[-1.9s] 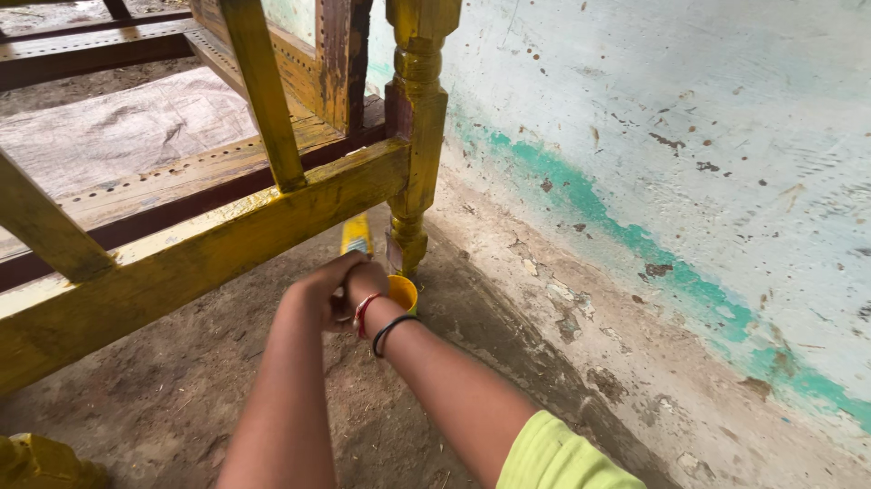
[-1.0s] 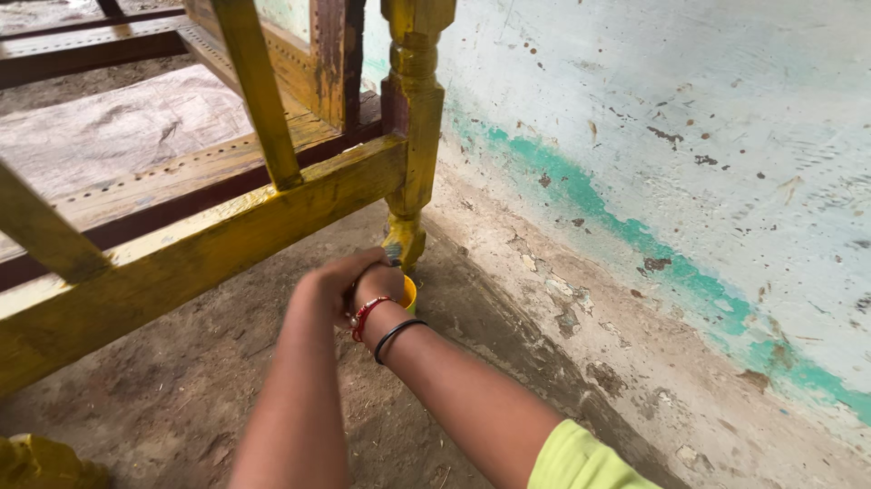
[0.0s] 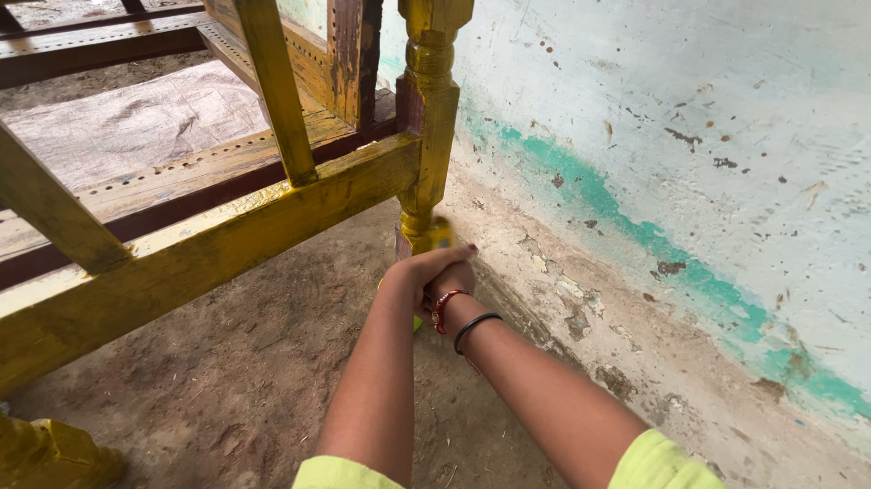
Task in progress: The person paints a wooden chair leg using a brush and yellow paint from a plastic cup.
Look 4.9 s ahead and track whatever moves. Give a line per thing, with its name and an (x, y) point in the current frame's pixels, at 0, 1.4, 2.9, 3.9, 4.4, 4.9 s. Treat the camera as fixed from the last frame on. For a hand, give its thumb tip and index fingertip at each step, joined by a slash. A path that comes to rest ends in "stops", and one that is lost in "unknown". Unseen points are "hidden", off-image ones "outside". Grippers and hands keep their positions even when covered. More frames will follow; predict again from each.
paintbrush with yellow-coated bristles: (442, 243) (432, 258) (401, 257) (396, 283) (394, 295) (375, 297)
green plastic cup of yellow paint: (411, 318) (411, 318) hidden (396, 306) (388, 307) (352, 308)
left hand: (469, 249)/(451, 281) (446, 277)/(436, 291) (422, 283)/(409, 300) (399, 336)/(373, 325) (385, 338)/(382, 326) (344, 336)/(342, 323)
right hand: (425, 279)/(430, 292) (390, 272)/(391, 278) (372, 284)/(369, 288) (409, 290)/(412, 291) (406, 291)/(410, 289) (393, 291)/(397, 292)

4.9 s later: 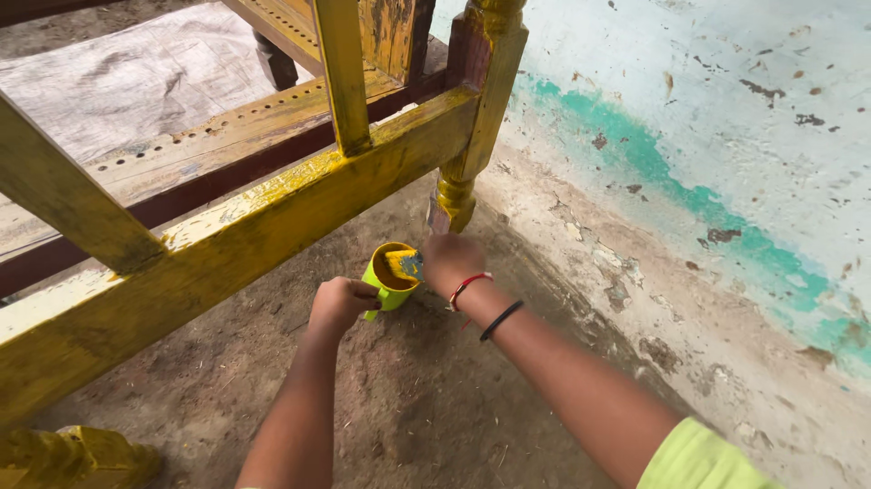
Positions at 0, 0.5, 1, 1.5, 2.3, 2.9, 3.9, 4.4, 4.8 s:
paintbrush with yellow-coated bristles: (414, 265) (397, 270) (382, 276) (394, 273) (397, 284) (448, 251) (451, 253) (448, 245) (444, 244)
green plastic cup of yellow paint: (392, 277) (364, 280) (376, 283) stops
left hand: (377, 306)/(374, 292) (349, 316)/(339, 306) (378, 327)/(381, 332) (400, 286)/(410, 312) (419, 299)/(426, 321) (479, 280)/(467, 280) (482, 276)/(473, 285) (476, 270)/(462, 278) (473, 262)/(466, 276)
right hand: (433, 258)/(436, 258) (410, 274)/(421, 290) (391, 288)/(395, 296) (400, 282)/(398, 293) (416, 305)/(406, 314) (482, 278)/(465, 270) (454, 272)/(442, 286) (450, 264)/(437, 278) (439, 264)/(426, 282)

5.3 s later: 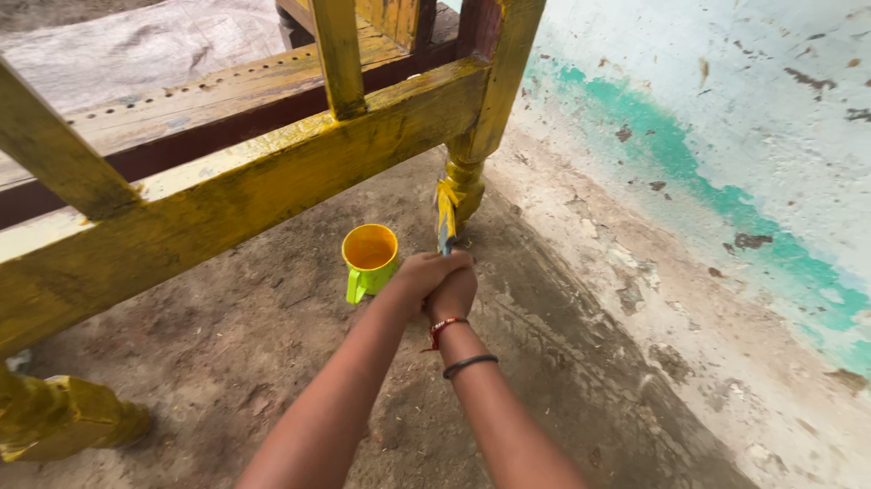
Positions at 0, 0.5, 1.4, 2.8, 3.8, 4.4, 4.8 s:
paintbrush with yellow-coated bristles: (445, 238) (442, 244) (442, 246) (449, 257) (452, 251) (437, 244) (463, 233)
left hand: (468, 259)/(461, 271) (465, 260)/(458, 270) (474, 268)/(451, 274) (481, 285)/(462, 293) (472, 282)/(462, 289) (469, 273)/(454, 275) (485, 260)/(473, 269)

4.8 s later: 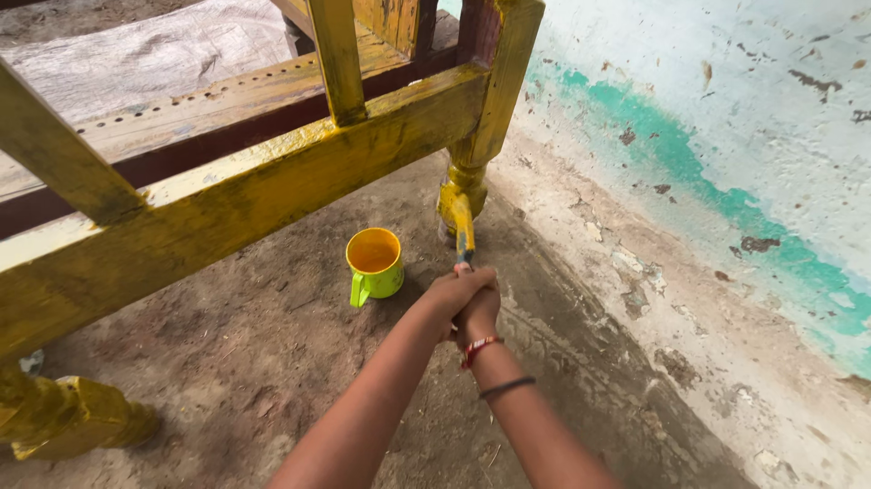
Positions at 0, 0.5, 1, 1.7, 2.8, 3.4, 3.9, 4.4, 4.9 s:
paintbrush with yellow-coated bristles: (465, 244) (456, 251) (444, 248) (476, 276) (460, 265) (450, 265) (445, 270) (460, 276) (456, 249)
left hand: (487, 273)/(475, 281) (474, 271)/(465, 292) (460, 268)/(455, 292) (483, 299)/(477, 310) (486, 311)/(475, 308) (477, 308)/(469, 313) (478, 306)/(465, 309) (492, 323)/(478, 318) (506, 295)/(474, 281)
right hand: (459, 265)/(450, 272) (453, 269)/(446, 279) (446, 271)/(437, 278) (463, 293)/(456, 300) (447, 280)/(439, 288) (445, 280)/(438, 289) (440, 286)/(438, 299) (452, 293)/(446, 297) (465, 266)/(450, 271)

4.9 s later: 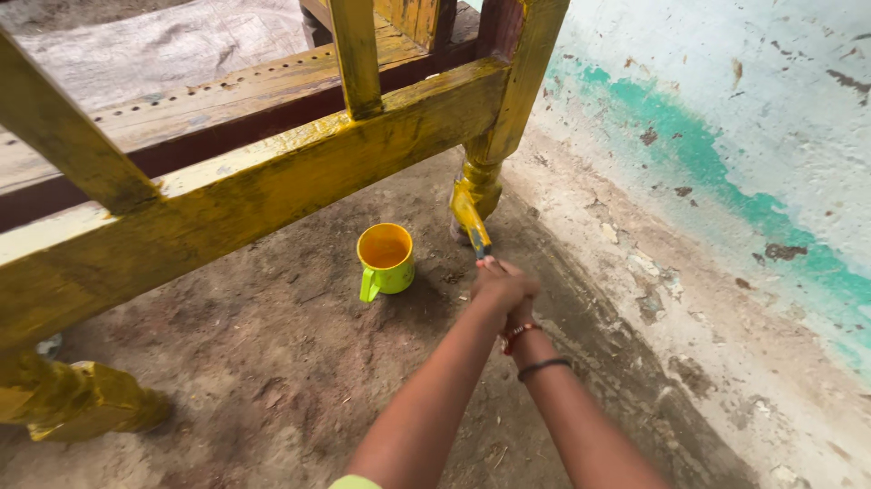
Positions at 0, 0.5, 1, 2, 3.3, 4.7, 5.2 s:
paintbrush with yellow-coated bristles: (482, 242) (478, 226) (486, 236) (457, 204) (486, 230) (404, 235) (398, 244)
left hand: (532, 289)/(500, 275) (517, 271)/(494, 266) (516, 287)/(492, 283) (482, 233)/(475, 246) (517, 279)/(497, 280) (371, 296)/(353, 300) (395, 282)/(381, 270)
right hand: (491, 259)/(475, 264) (480, 242)/(470, 248) (481, 257)/(470, 258) (439, 210)/(427, 217) (483, 246)/(472, 251) (416, 232)/(427, 236) (406, 243)/(411, 237)

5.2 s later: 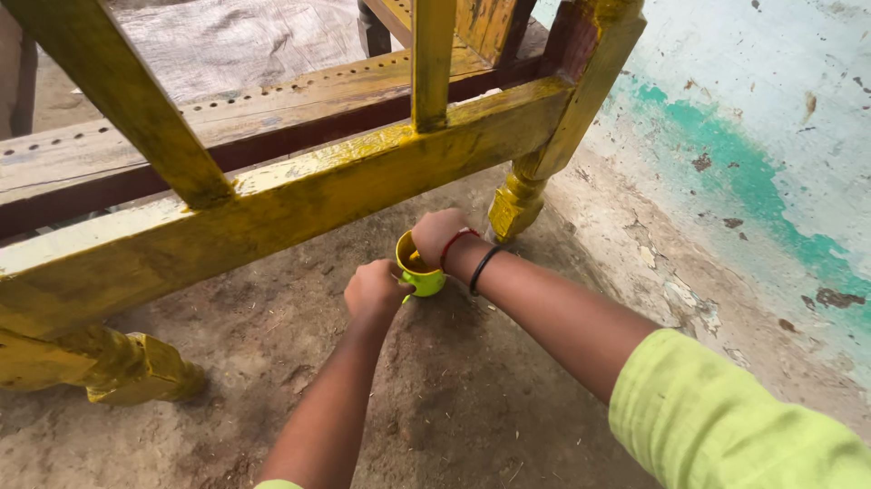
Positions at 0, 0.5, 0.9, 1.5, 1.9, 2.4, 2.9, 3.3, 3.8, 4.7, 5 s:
paintbrush with yellow-coated bristles: (418, 253) (450, 254) (486, 267) (504, 266) (504, 265) (508, 261) (501, 261) (501, 267) (509, 265) (496, 262) (505, 255)
green plastic cup of yellow paint: (421, 265) (426, 271) (441, 277) (445, 278) (444, 282) (443, 279) (440, 274) stops
right hand: (427, 252)/(432, 247) (465, 256)/(468, 252) (514, 268)/(512, 269) (528, 266)/(533, 283) (533, 269)/(531, 273) (535, 273)/(524, 257) (539, 261)/(530, 264) (531, 275)/(526, 276) (533, 271)/(527, 278) (527, 268)/(525, 280) (534, 267)/(532, 269)

